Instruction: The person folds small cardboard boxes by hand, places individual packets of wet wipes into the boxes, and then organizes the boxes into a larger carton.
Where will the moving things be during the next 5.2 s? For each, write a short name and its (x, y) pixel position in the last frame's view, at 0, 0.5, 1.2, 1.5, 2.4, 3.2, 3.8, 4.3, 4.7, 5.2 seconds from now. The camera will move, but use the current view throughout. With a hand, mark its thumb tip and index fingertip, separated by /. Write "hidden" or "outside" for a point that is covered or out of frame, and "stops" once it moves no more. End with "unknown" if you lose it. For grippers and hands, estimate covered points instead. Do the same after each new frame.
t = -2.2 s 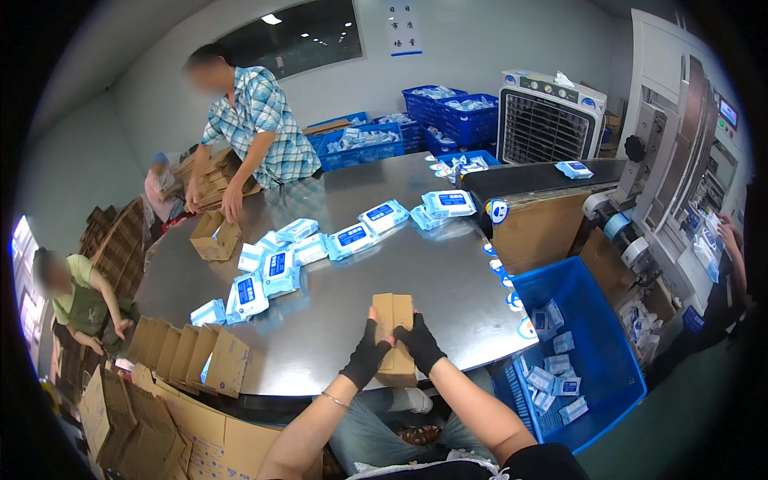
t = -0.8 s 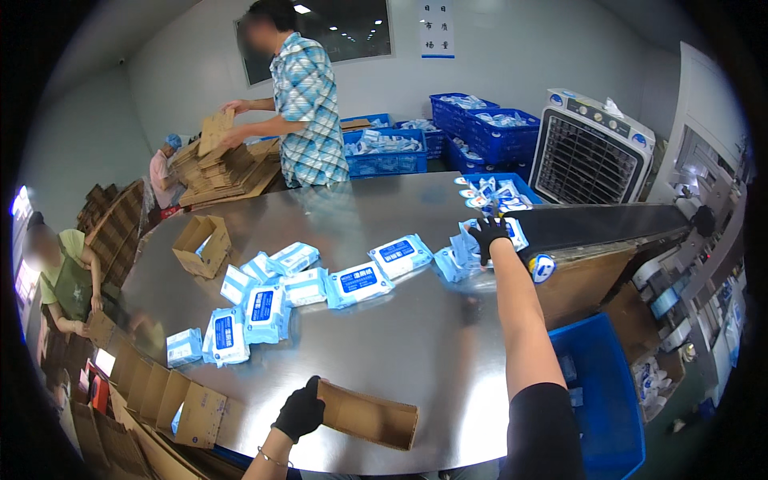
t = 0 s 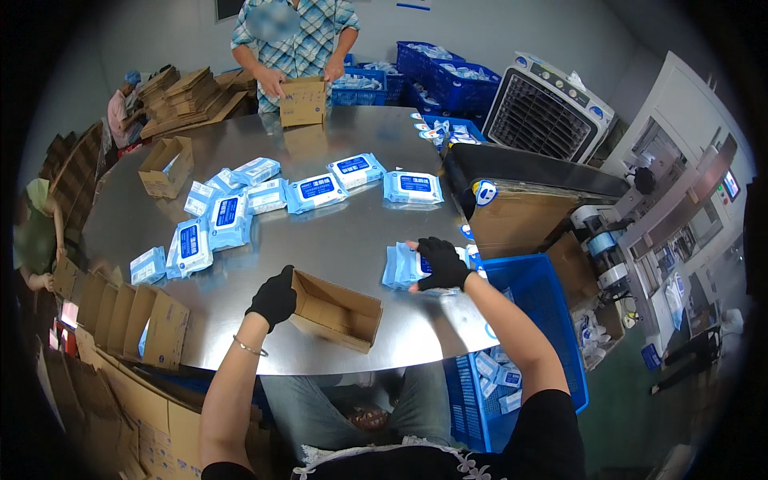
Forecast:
small brown cardboard box: (335, 312) (326, 326) (324, 344) (350, 348) (187, 322) stops
small brown cardboard box: hidden hidden hidden hidden hidden hidden (321, 366) (321, 364) (303, 332) (315, 345)
blue wet wipes packet: (422, 264) (405, 313) (364, 304) (351, 319) (174, 315) (168, 322) stops
blue wet wipes packet: (400, 269) (422, 276) stops
left hand: (288, 291)/(288, 268) (277, 315)/(272, 292) (304, 326)/(294, 306) (304, 324)/(298, 313) (170, 344)/(169, 353) unknown
right hand: (416, 288)/(413, 246) (414, 332)/(416, 300) (379, 324)/(381, 274) (375, 339)/(361, 289) (376, 358)/(376, 350) (355, 367)/(358, 369) (298, 355)/(304, 309) (316, 349)/(308, 322) (329, 306)/(326, 293) (307, 288)/(315, 266)

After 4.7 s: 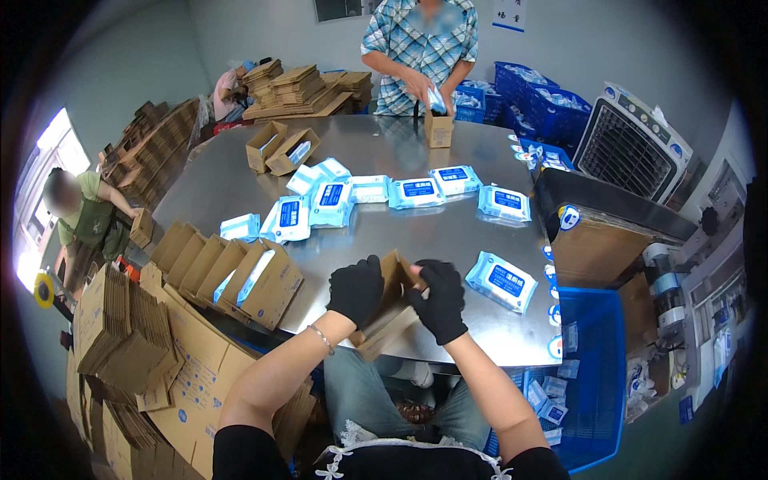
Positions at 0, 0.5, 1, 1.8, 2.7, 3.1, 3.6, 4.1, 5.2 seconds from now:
small brown cardboard box: (388, 306) (395, 322) (380, 308) (415, 289) (423, 307) (429, 310) (319, 306) (280, 287) (296, 285)
small brown cardboard box: hidden hidden hidden hidden hidden hidden (94, 316) (89, 322) (436, 325)
blue wet wipes packet: (502, 282) (502, 282) (502, 282) (502, 282) (494, 289) (436, 297) (321, 299) (282, 278) (273, 280)
left hand: (379, 278)/(372, 274) (391, 297)/(382, 277) (373, 299)/(376, 278) (375, 284)/(385, 272) (384, 287)/(385, 275) (401, 289)/(408, 275) (297, 315)/(292, 313) (114, 331)/(112, 313) (423, 266)/(421, 256)
right hand: (418, 286)/(418, 273) (398, 270)/(410, 253) (372, 305)/(401, 298) (448, 307)/(437, 291) (492, 298)/(511, 270) (444, 305)/(440, 281) (360, 297)/(357, 276) (318, 271)/(307, 239) (418, 308)/(429, 281)

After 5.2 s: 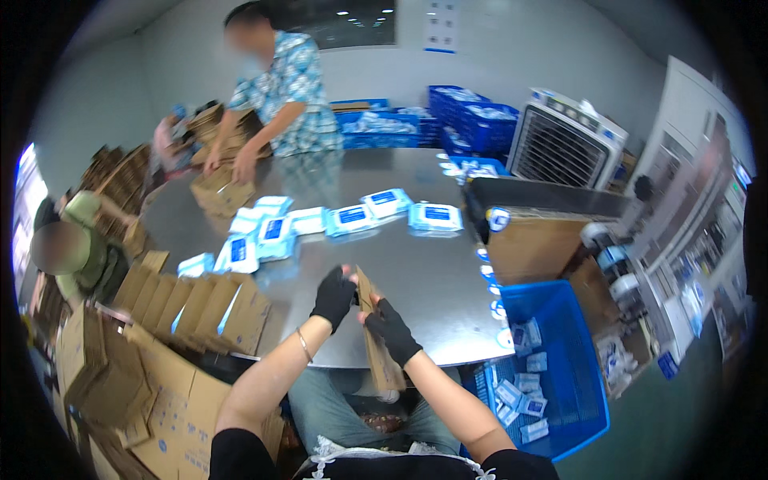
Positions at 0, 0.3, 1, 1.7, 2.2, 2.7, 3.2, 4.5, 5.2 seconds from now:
small brown cardboard box: (377, 332) (392, 330) (378, 323) (383, 333) (381, 326) (373, 277) (378, 319) (380, 318) (277, 305)
blue wet wipes packet: (434, 217) (434, 217) (434, 217) (434, 217) (434, 217) (434, 217) (437, 221) (366, 307) (267, 306)
left hand: (356, 280)/(354, 272) (385, 307)/(390, 305) (387, 296)/(384, 286) (381, 322)/(378, 295) (374, 325)/(378, 310) (314, 271)/(334, 275) (338, 303)/(338, 289) (353, 309)/(348, 309) (159, 391)/(158, 381)
right hand: (357, 319)/(366, 295) (388, 316)/(383, 302) (395, 309)/(397, 303) (403, 287)/(423, 274) (377, 320)/(405, 301) (389, 297)/(390, 281) (424, 221)/(432, 204) (383, 319)/(372, 298) (284, 297)/(275, 297)

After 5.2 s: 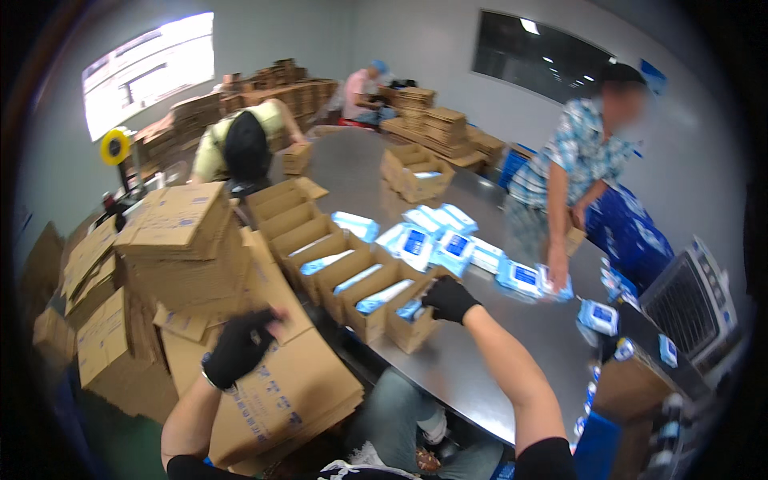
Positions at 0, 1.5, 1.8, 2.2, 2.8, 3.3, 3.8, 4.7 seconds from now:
small brown cardboard box: (174, 216) (521, 378) (538, 383) (547, 383) (523, 386) (492, 383) (541, 383) (527, 381)
left hand: (273, 334)/(280, 323) (521, 320)/(510, 324) (533, 369)/(527, 365) (539, 367)/(515, 346) (538, 356)/(532, 350) (550, 352)/(541, 342) (520, 385)/(538, 363) (511, 381)/(516, 355)
right hand: (435, 312)/(428, 307) (479, 388)/(512, 360) (525, 378)/(521, 369) (548, 375)/(551, 363) (556, 359)/(558, 352) (537, 338)/(561, 328) (544, 386)/(545, 381) (512, 382)/(535, 379)

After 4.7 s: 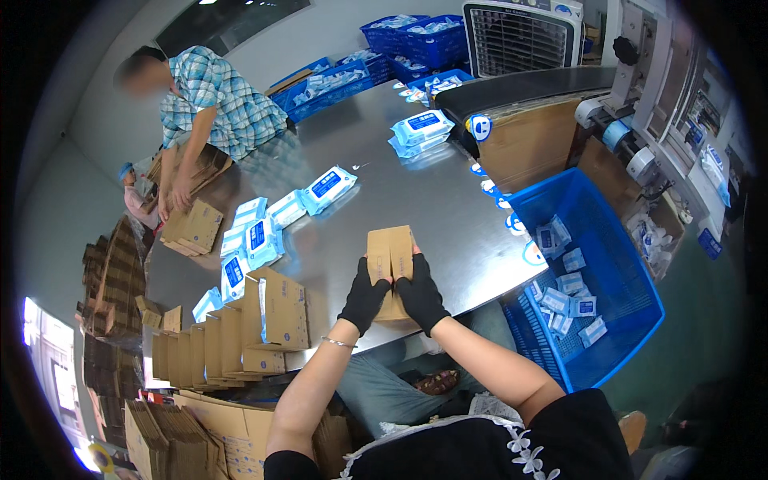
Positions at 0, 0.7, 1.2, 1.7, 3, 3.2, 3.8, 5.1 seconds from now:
small brown cardboard box: (391, 271) (376, 262) (378, 259) (390, 229) (380, 299) (369, 303) (365, 282) (306, 316)
blue wet wipes packet: (422, 126) (422, 126) (422, 126) (422, 126) (428, 165) (421, 217) (430, 244) (292, 311)
left hand: (388, 280)/(371, 255) (375, 267)/(354, 244) (373, 263)/(360, 247) (346, 250)/(329, 232) (335, 290)/(340, 271) (322, 278)/(328, 275) (317, 262)/(320, 264) (285, 376)/(266, 358)
right hand: (393, 278)/(414, 248) (378, 265)/(402, 239) (380, 264)/(397, 239) (414, 247)/(403, 245) (420, 175)/(418, 158) (414, 230)/(414, 213) (422, 256)/(425, 219) (314, 289)/(301, 283)

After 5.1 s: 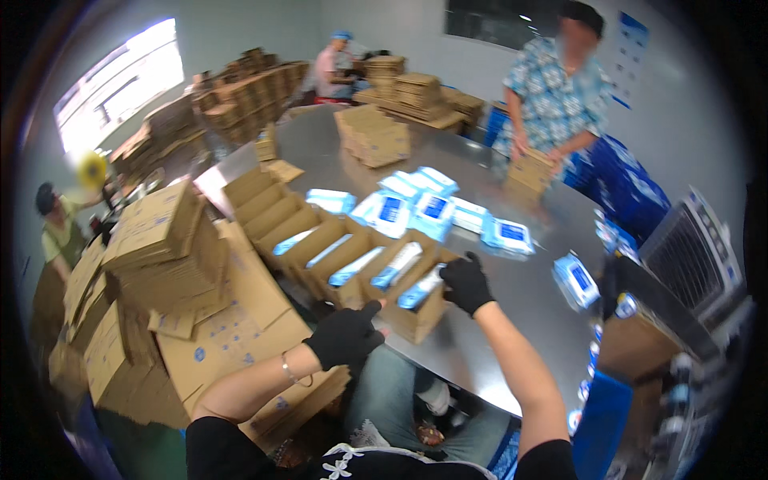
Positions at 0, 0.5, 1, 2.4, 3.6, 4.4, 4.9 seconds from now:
small brown cardboard box: (422, 301) (434, 291) stops
small brown cardboard box: (150, 221) (143, 219) (171, 255) (515, 351) (525, 353) (532, 350) (515, 349)
left hand: (383, 331)/(381, 302) (170, 236)/(179, 216) (147, 269)/(149, 246) (505, 339)/(503, 323) (525, 335)/(534, 320) (518, 353)/(537, 327) (509, 349)/(516, 324)
right hand: (452, 293)/(450, 280) (462, 311)/(460, 279) (467, 354)/(479, 333) (531, 344)/(552, 320) (536, 323)/(544, 317) (544, 337)/(566, 337) (518, 346)/(540, 337)

